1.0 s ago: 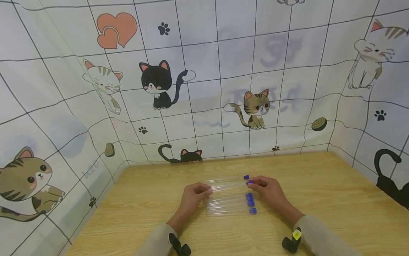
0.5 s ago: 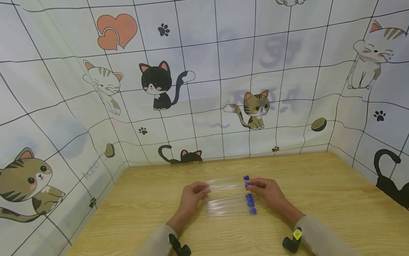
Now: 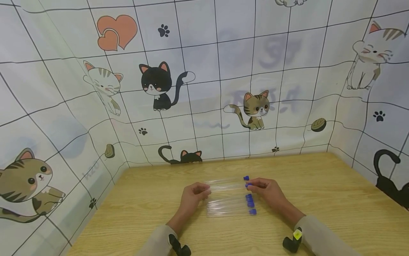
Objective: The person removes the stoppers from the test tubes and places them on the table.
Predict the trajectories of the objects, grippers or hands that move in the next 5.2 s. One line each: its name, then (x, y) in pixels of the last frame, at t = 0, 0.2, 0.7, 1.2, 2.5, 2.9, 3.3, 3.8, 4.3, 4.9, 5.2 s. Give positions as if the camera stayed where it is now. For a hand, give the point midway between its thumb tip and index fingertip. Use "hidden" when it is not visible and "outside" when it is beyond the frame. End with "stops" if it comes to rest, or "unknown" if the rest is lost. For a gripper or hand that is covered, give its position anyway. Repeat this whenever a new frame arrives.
clear test tube: (228, 188) (229, 188) (229, 189) (228, 189) (227, 188) (227, 188) (206, 177) (218, 186) (223, 190) (223, 193) (223, 194)
blue stopper: (248, 186) (249, 185) (249, 185) (247, 187) (247, 186) (247, 186) (252, 183) (259, 180) (251, 187) (250, 189) (249, 190)
left hand: (212, 190) (213, 190) (212, 190) (212, 190) (211, 190) (210, 190) (191, 183) (201, 187) (206, 189) (205, 194) (206, 193)

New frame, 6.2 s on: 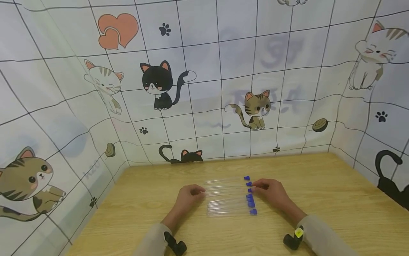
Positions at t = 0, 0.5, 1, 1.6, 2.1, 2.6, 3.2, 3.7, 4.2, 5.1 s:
clear test tube: (228, 200) (228, 200) (228, 200) (228, 199) (228, 195) (227, 191) stops
left hand: (207, 194) (208, 199) (209, 201) (210, 202) (210, 198) (208, 192) stops
right hand: (255, 187) (257, 190) (256, 194) (255, 196) (255, 193) (254, 191) stops

